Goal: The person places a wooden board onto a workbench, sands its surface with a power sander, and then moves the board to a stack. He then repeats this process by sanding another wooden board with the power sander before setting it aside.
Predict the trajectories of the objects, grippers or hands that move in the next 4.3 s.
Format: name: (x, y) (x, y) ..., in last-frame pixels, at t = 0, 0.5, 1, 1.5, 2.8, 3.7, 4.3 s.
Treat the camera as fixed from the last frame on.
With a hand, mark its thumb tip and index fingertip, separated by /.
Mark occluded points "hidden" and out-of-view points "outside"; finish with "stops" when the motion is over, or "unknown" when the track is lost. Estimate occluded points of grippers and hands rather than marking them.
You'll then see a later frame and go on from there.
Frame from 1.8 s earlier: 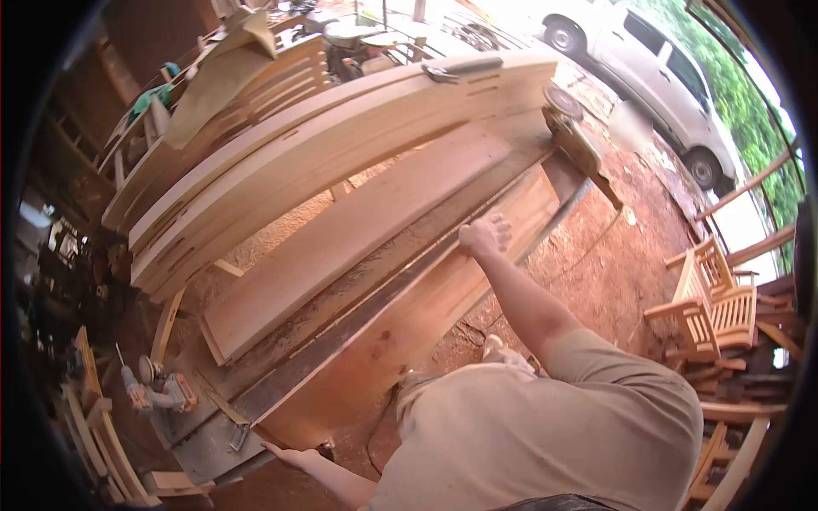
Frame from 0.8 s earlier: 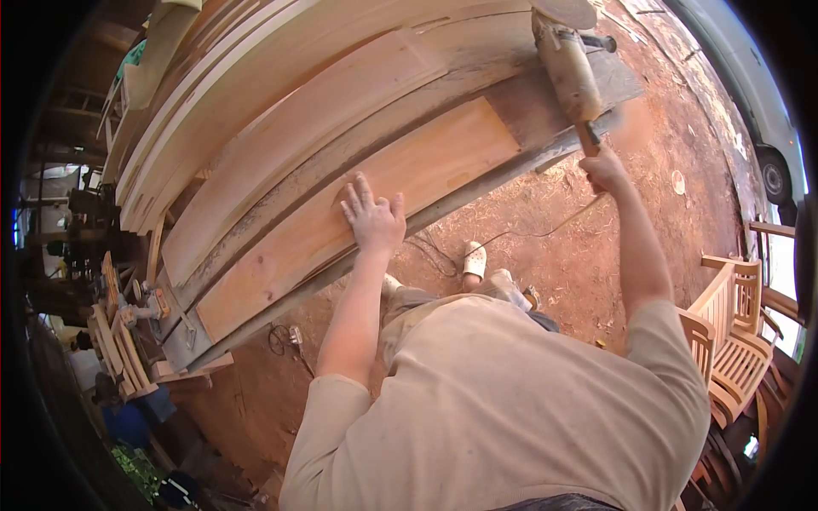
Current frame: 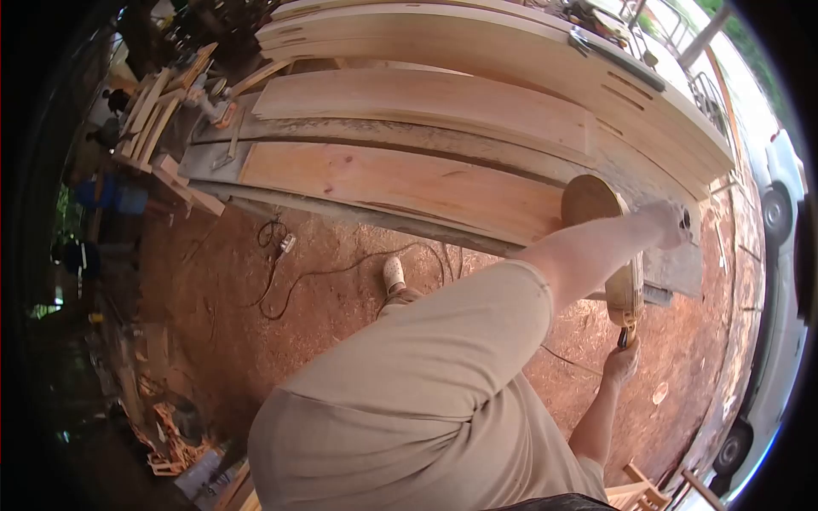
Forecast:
yellow power sander: (622, 262) (595, 281) (550, 254) (527, 244) (526, 213) (475, 201) (269, 155)
left hand: (691, 236)/(676, 220) (582, 272)/(575, 254) (479, 245)/(469, 239) (488, 220)/(487, 215) (474, 188)/(460, 184) (405, 161)/(405, 181) (237, 184)/(248, 188)
right hand: (623, 343)/(637, 332) (592, 361)/(604, 344) (568, 360)/(573, 341) (559, 342)/(554, 339) (526, 316)/(516, 322) (530, 291)/(516, 299) (342, 194)/(348, 209)

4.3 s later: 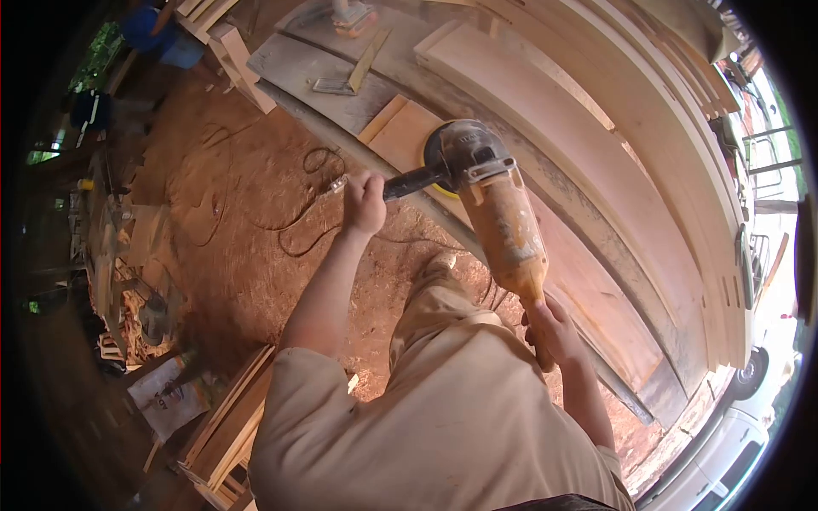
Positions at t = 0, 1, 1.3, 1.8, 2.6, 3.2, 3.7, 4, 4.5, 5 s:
yellow power sander: (498, 215) (533, 239) (576, 287) (597, 333) (592, 354) (450, 177) (387, 155) (437, 197) (541, 325) (584, 396)
left hand: (378, 171)/(388, 180) (424, 175)/(420, 190) (495, 206)/(486, 218) (573, 230)/(559, 235) (591, 255)/(578, 256) (399, 142)/(396, 138) (343, 129)/(339, 127) (390, 160)/(382, 156) (520, 280)/(510, 274) (596, 352)/(594, 343)
right hand: (537, 297)/(523, 301) (549, 330)/(534, 329) (571, 368)/(555, 370) (567, 396)/(552, 396) (553, 411)/(539, 405) (472, 252)/(464, 258) (411, 210)/(412, 226) (460, 270)/(456, 275) (529, 396)/(521, 389) (547, 440)/(532, 433)

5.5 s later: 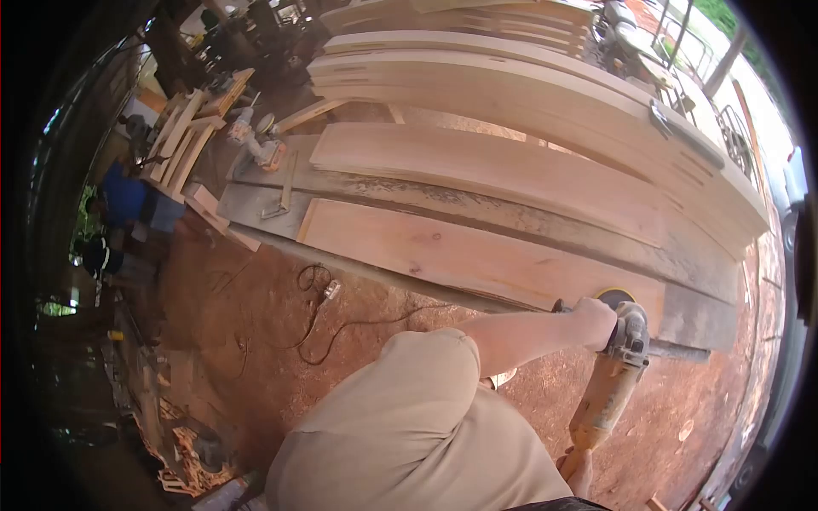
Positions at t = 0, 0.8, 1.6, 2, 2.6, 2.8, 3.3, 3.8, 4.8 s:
yellow power sander: (611, 381) (400, 296) (357, 281) (452, 324) (612, 386) (632, 396) (583, 378) (463, 321) (370, 289)
left hand: (594, 336)/(594, 329) (350, 278)/(348, 277) (318, 269)/(316, 268) (405, 292)/(396, 291) (597, 337)/(587, 328) (627, 348)/(620, 339) (572, 328)/(562, 321) (416, 288)/(406, 285) (329, 273)/(325, 271)
right hand: (590, 447)/(571, 448) (445, 354)/(446, 364) (387, 329)/(395, 343) (485, 392)/(481, 393) (590, 456)/(580, 449) (609, 462)/(594, 457) (569, 450)/(559, 445) (490, 396)/(488, 401) (392, 335)/(404, 345)

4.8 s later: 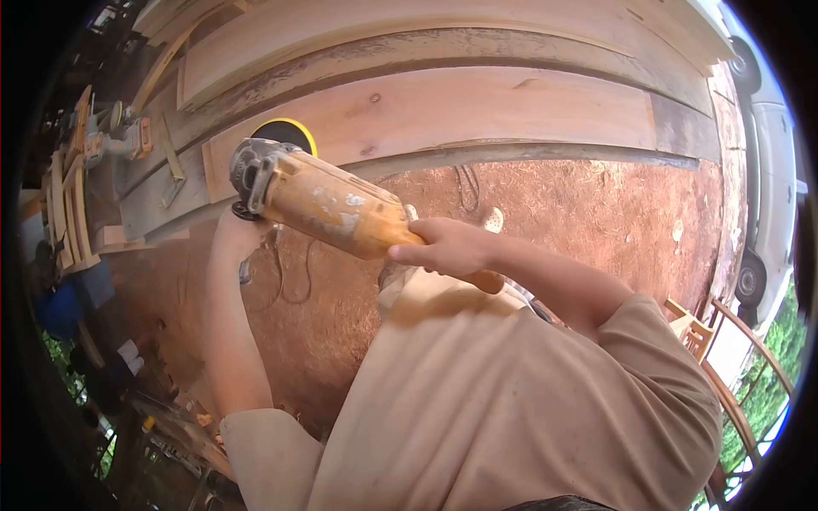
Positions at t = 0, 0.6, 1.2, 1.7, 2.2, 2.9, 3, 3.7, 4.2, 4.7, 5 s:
yellow power sander: (330, 204) (582, 212) (651, 225) (649, 217) (523, 219) (316, 189) (299, 200) (528, 197) (645, 220) (655, 196) (602, 215)
left hand: (270, 215)/(263, 215) (535, 186)/(515, 182) (633, 182)/(621, 175) (625, 168)/(617, 161) (454, 195)/(443, 194) (258, 208)/(255, 204) (250, 217)/(246, 213) (471, 173)/(451, 171) (626, 171)/(612, 163) (641, 137)/(631, 124) (576, 159)/(564, 150)
right hand: (394, 250)/(408, 249) (615, 289)/(599, 279) (651, 291)/(639, 293) (648, 283)/(630, 288) (565, 297)/(553, 286) (383, 231)/(400, 244) (359, 234)/(381, 241) (582, 275)/(565, 264) (643, 289)/(628, 289) (649, 258)/(629, 262) (603, 291)/(585, 291)

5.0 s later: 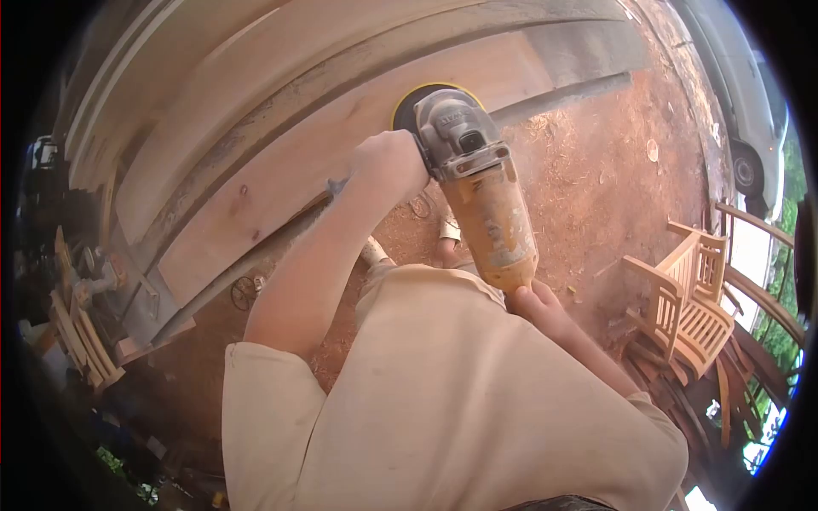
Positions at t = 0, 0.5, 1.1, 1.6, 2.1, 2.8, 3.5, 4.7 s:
yellow power sander: (483, 204) (295, 256) (208, 297) (286, 244) (350, 208) (422, 162) (214, 258) (156, 310)
left hand: (419, 162)/(408, 157) (243, 270)/(241, 269) (191, 316)/(189, 312) (246, 266)/(244, 264) (286, 208)/(279, 216) (360, 114)/(355, 114) (183, 267)/(186, 264) (150, 318)/(152, 317)
right hand: (518, 286)/(505, 287) (375, 299)/(378, 294) (236, 322)/(264, 307) (358, 281)/(370, 271) (429, 272)/(430, 257) (459, 258)/(449, 263) (261, 300)/(276, 298) (159, 330)/(181, 318)

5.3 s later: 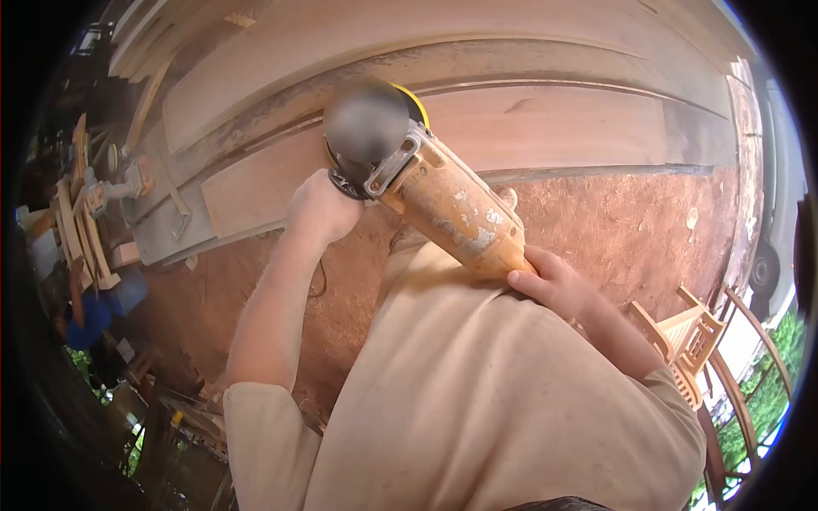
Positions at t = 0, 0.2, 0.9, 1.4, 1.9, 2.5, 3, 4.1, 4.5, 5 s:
yellow power sander: (437, 194) (487, 193) (642, 186) (679, 194) (494, 179) (254, 212) (344, 193) (646, 182) (677, 191) (552, 185)
left hand: (362, 187)/(348, 189) (412, 171)/(393, 170) (608, 130)/(588, 122) (659, 124)/(652, 120) (403, 162)/(392, 159) (213, 222)/(213, 217) (285, 200)/(280, 187) (603, 125)/(586, 113) (653, 121)/(644, 105) (472, 138)/(460, 129)
right hand: (511, 272)/(503, 260) (551, 276)/(536, 260) (654, 266)/(637, 263) (674, 259)/(654, 258) (557, 255)/(547, 260) (295, 251)/(320, 247) (427, 246)/(435, 245) (664, 264)/(645, 259) (675, 261)/(656, 261) (586, 276)/(566, 275)

